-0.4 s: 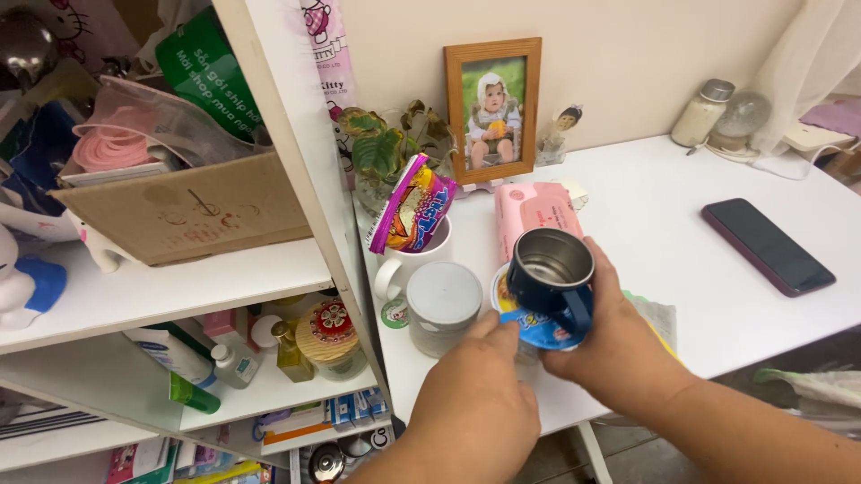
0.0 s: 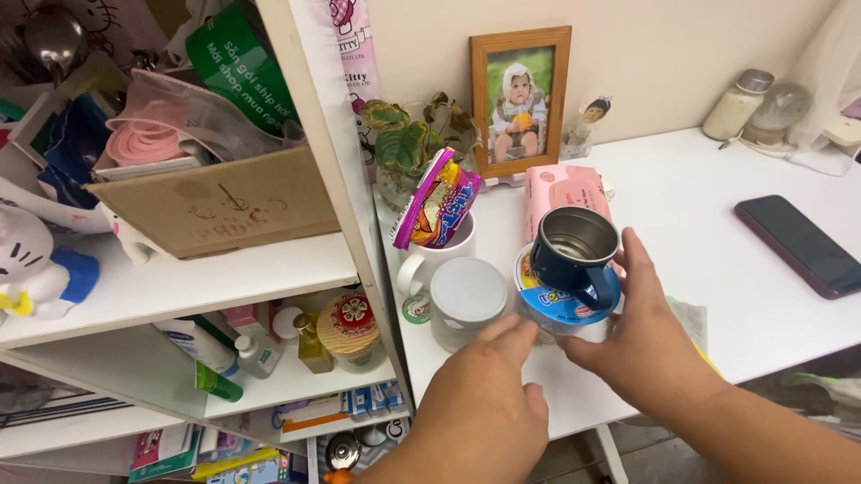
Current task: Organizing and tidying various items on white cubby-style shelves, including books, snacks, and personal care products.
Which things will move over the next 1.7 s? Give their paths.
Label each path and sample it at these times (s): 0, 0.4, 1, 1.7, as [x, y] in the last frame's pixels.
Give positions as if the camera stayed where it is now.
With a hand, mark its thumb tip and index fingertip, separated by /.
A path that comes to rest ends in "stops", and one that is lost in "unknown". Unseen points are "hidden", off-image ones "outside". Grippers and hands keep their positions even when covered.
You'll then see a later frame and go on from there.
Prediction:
left hand: [532, 394]/[525, 329] [468, 426]/[478, 366] outside outside
right hand: [566, 343]/[635, 236] [523, 413]/[614, 308] outside outside

